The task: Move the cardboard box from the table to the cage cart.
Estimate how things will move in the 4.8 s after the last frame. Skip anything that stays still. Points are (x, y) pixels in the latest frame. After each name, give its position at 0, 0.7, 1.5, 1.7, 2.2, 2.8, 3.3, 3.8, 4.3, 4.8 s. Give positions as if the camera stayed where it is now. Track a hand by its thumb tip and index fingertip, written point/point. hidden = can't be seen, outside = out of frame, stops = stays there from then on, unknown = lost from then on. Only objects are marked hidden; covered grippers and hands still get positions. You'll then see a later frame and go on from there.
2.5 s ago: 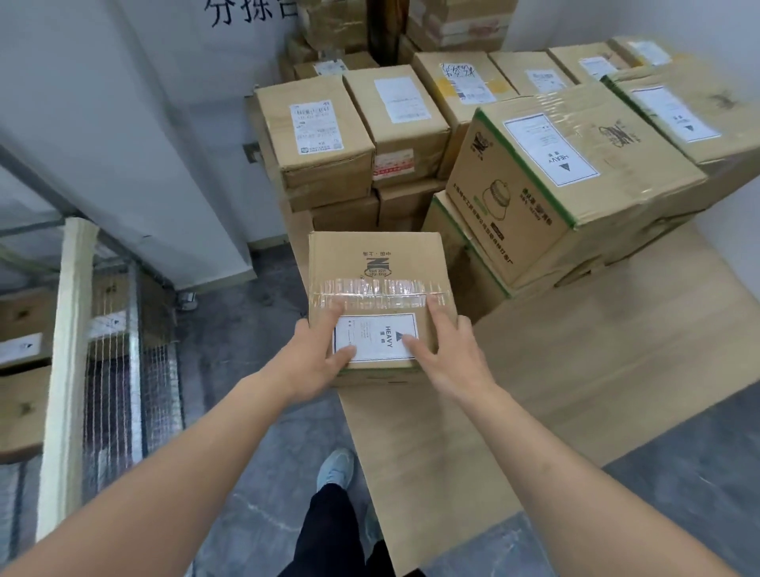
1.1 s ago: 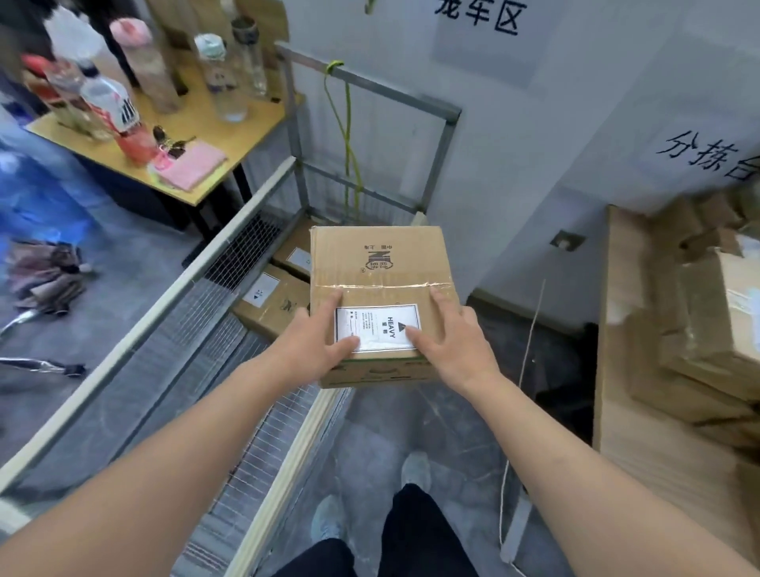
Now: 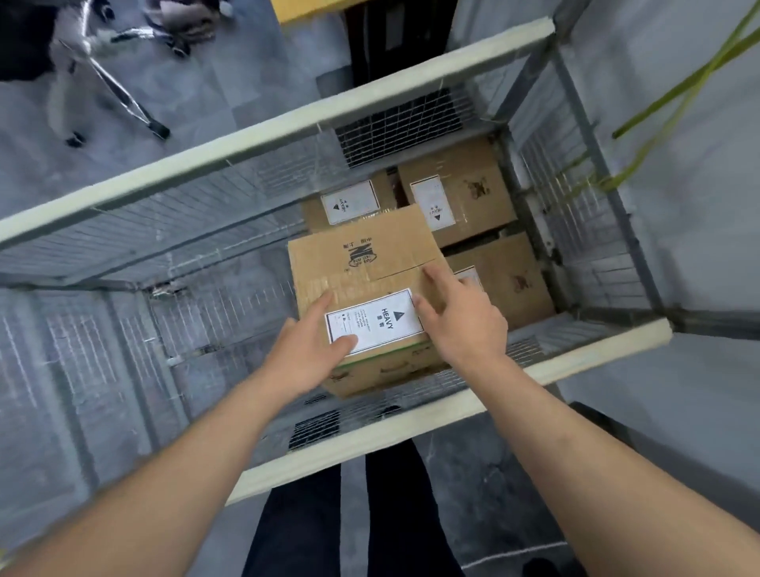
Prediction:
cardboard box with HEAVY label: (374, 297) (372, 308) (371, 307) (373, 316) (382, 321) stops
left hand: (359, 337)/(330, 286) (365, 349)/(340, 300) (363, 354)/(339, 303) (366, 368)/(342, 307) (363, 341)/(351, 301) (369, 349)/(359, 309) (355, 346)/(367, 305) (358, 322)/(357, 303) (333, 309)/(334, 278) outside/(452, 473)
right hand: (418, 291)/(430, 264) (408, 315)/(404, 281) (415, 335)/(414, 323) (415, 345)/(403, 315) (412, 323)/(403, 289) (421, 339)/(396, 300) (401, 333)/(393, 292) (386, 315)/(390, 297) (357, 332)/(380, 298) unknown

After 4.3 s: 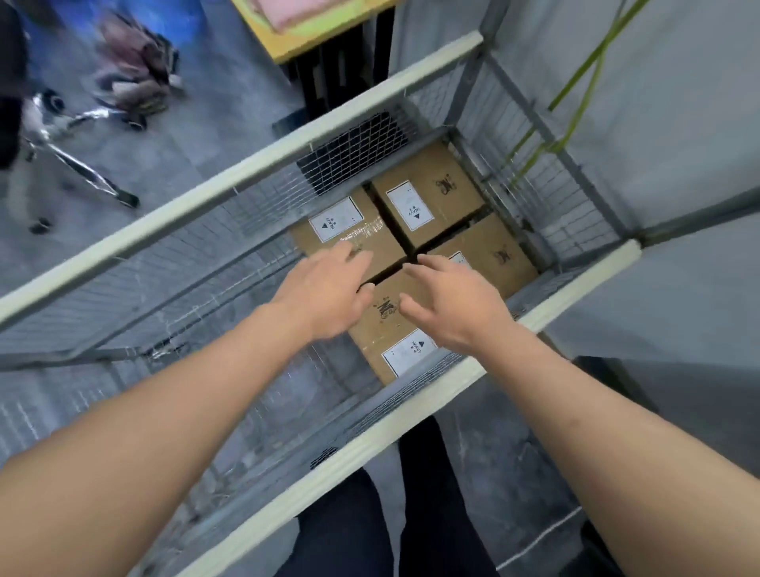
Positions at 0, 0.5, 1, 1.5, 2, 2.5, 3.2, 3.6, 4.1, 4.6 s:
left hand: (372, 282)/(363, 259) (557, 330)/(577, 220) unknown
right hand: (400, 293)/(407, 267) (620, 384)/(612, 273) unknown

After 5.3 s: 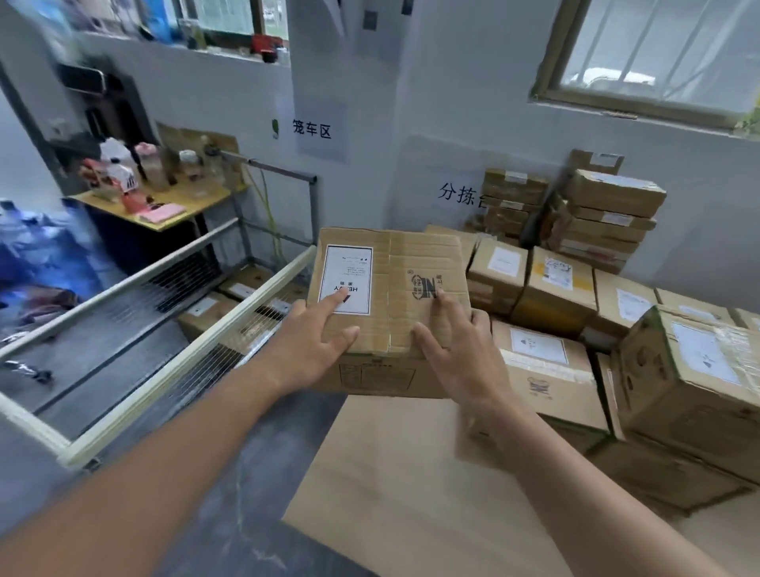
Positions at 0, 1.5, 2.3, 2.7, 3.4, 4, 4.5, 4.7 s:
cardboard box with HEAVY label: (387, 307) (110, 289) (143, 349) (158, 369) (164, 363) stops
left hand: (355, 324)/(345, 284) (65, 281)/(57, 269) (116, 343)/(109, 341) (134, 377)/(130, 369) (151, 373)/(140, 365) (153, 366)/(146, 357) (132, 331)/(129, 327) (117, 311)/(117, 304)
right hand: (416, 321)/(444, 286) (106, 266)/(122, 251) (142, 325)/(153, 316) (162, 355)/(165, 341) (178, 353)/(172, 342) (172, 349)/(168, 343) (136, 323)/(143, 320) (120, 303)/(131, 299)

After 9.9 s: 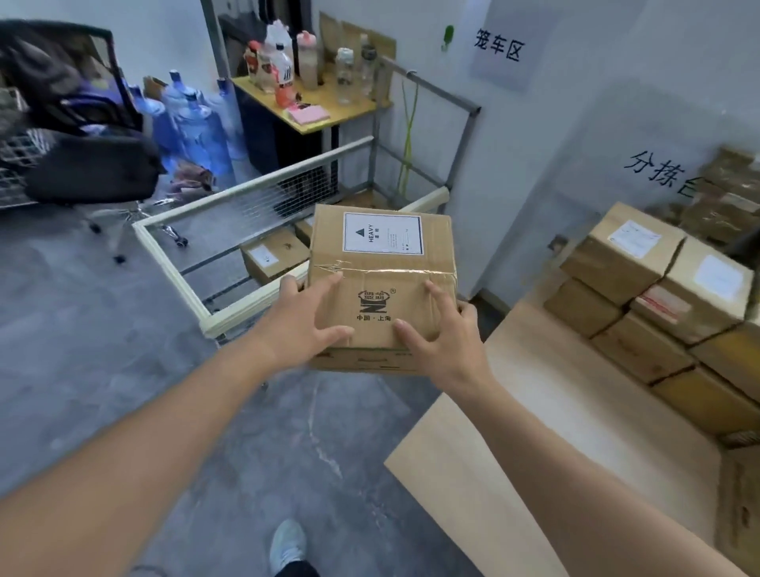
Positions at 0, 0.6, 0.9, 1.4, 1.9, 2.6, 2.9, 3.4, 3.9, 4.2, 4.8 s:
cardboard box with HEAVY label: (380, 285) (272, 198) (262, 173) (254, 190) (276, 240) (300, 268) (305, 276) stops
left hand: (355, 327)/(338, 267) (257, 223)/(241, 186) (253, 199)/(235, 169) (250, 209)/(238, 196) (277, 247)/(265, 248) (296, 289)/(290, 270) (303, 293)/(296, 277) (303, 300)/(299, 284) (294, 291)/(295, 277) (289, 263)/(288, 260) (269, 172)/(278, 161)
right hand: (398, 319)/(431, 277) (293, 217)/(314, 191) (282, 188)/(298, 168) (273, 192)/(281, 182) (292, 237)/(292, 231) (326, 273)/(311, 258) (335, 282)/(312, 267) (332, 282)/(314, 275) (318, 280)/(308, 271) (299, 256)/(299, 252) (278, 165)/(289, 158)

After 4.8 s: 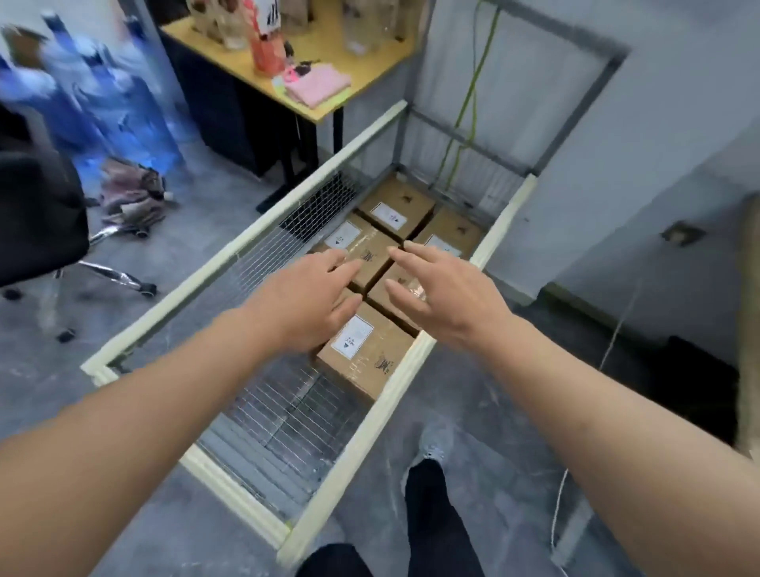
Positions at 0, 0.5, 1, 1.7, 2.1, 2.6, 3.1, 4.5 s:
left hand: (363, 292)/(363, 251) outside unknown
right hand: (386, 279)/(389, 244) outside unknown

